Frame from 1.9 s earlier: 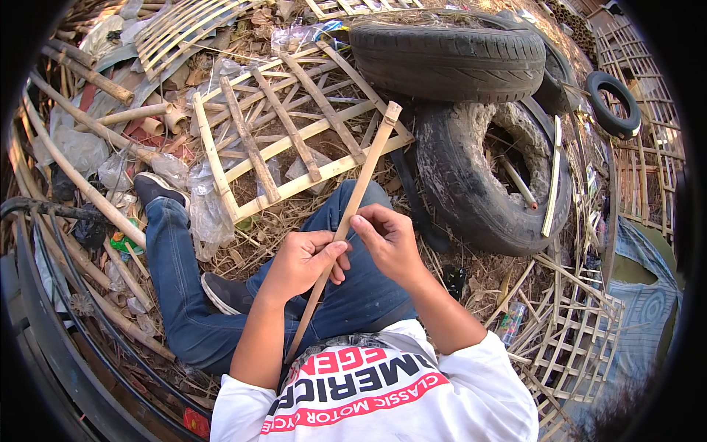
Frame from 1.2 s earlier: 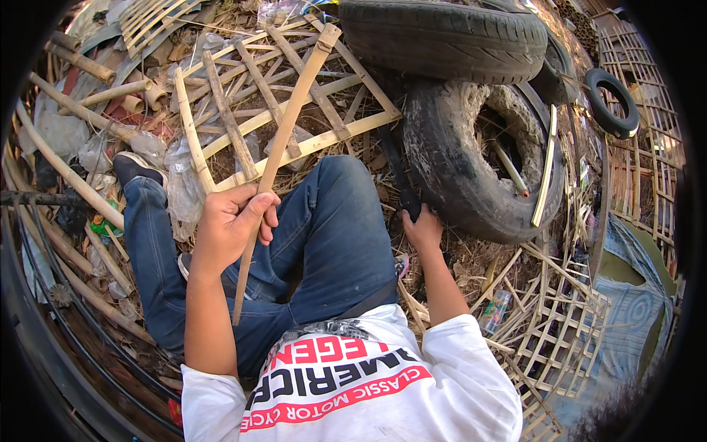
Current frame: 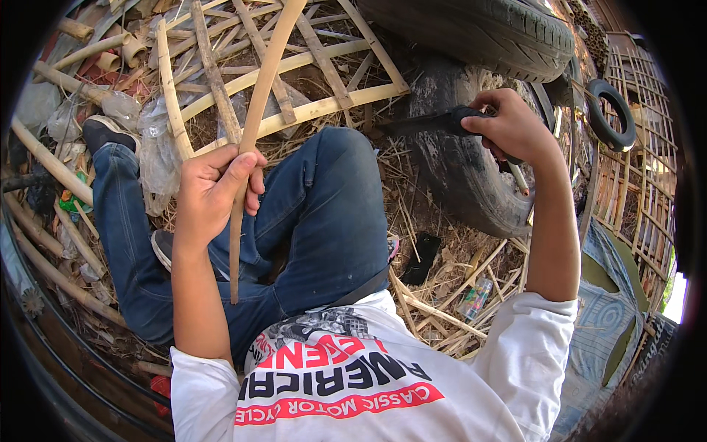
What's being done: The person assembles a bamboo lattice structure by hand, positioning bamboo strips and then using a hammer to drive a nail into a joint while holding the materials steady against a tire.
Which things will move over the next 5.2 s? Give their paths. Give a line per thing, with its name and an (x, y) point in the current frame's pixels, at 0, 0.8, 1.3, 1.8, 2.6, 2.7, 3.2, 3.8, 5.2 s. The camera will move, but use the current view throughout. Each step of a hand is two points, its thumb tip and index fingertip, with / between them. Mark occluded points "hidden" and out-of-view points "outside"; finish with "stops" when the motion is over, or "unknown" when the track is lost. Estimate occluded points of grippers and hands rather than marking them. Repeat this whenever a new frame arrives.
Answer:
long thin bamboo strip: (250, 135) (213, 135) (215, 136) (278, 177) (418, 162) (420, 162) (421, 149) stops
black-handled machete: (440, 122) (432, 109) (424, 102) (429, 176) (511, 199) (501, 196) (475, 164) (470, 160) (466, 158)
left hand: (249, 152)/(263, 163) (215, 139)/(230, 148) (218, 136)/(235, 146) (283, 189)/(279, 188) (458, 170)/(445, 164) (458, 169)/(445, 164) (463, 157)/(447, 154) (461, 155)/(449, 151) (432, 161)/(429, 156)
right hand: (470, 121)/(477, 114) (461, 98)/(474, 92) (448, 81)/(462, 80) (440, 195)/(456, 175) (477, 268)/(497, 250) (471, 264)/(491, 246) (455, 229)/(473, 212) (454, 222)/(470, 204) (449, 214)/(454, 214)

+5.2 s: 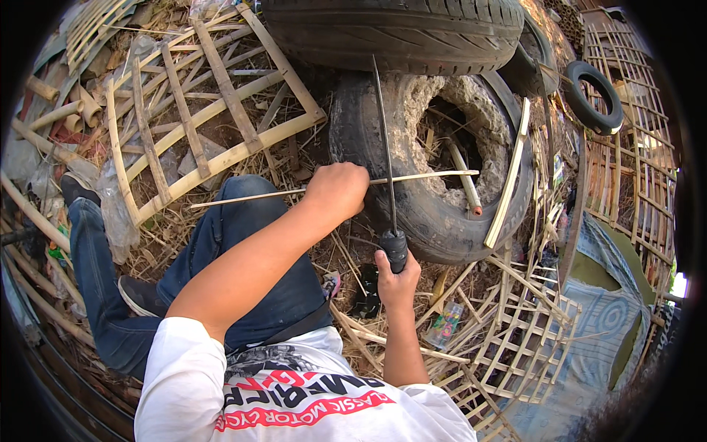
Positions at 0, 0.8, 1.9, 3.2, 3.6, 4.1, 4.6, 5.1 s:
black-handled machete: (390, 186) (392, 179) (415, 187) (405, 194) (402, 183) (405, 187) (399, 182) (407, 192)
right hand: (375, 252)/(386, 249) (378, 243)/(387, 242) (390, 258)/(396, 255) (386, 257)/(391, 260) (385, 256)/(390, 259) (394, 249)/(409, 245) (385, 248)/(406, 242) (389, 244)/(410, 241)

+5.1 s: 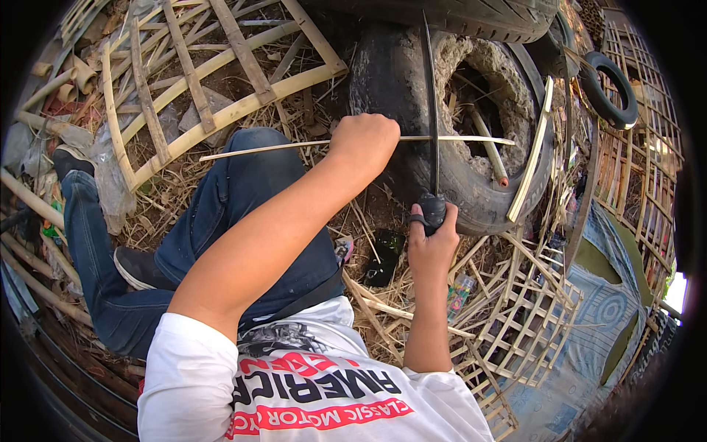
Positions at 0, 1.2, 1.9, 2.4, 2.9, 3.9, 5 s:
long thin bamboo strip: (359, 140) (351, 132) (360, 124) (365, 122) (375, 121) (376, 115) (395, 105)
black-handled machete: (434, 144) (436, 135) (444, 143) (425, 135) (418, 138) (426, 149) (421, 154)
hammer with pale handle: (488, 144) (488, 144) (488, 144) (488, 144) (488, 144) (481, 123) (573, 183)
left hand: (371, 140)/(373, 135) (378, 131)/(377, 131) (369, 132)/(371, 126) (358, 132)/(367, 112) (440, 211)/(427, 203) (432, 207)/(417, 209) (414, 196)/(394, 209)
right hand: (414, 198)/(435, 197) (420, 195)/(439, 195) (415, 197)/(437, 197) (405, 193)/(428, 193) (389, 213)/(432, 192) (483, 140)/(493, 134) (553, 219)/(555, 216)

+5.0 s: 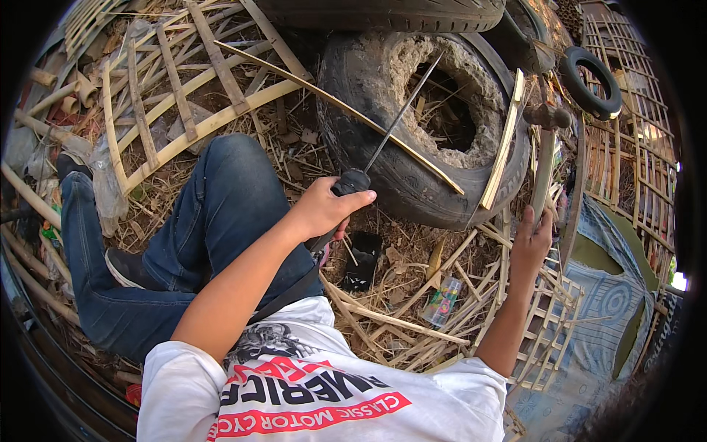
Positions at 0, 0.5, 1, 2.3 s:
hammer with pale handle: (545, 166) (450, 170) (434, 162) (522, 171)
right hand: (530, 208)/(533, 206) (446, 226)/(454, 218) (440, 225)/(448, 218) (464, 236)/(472, 232)

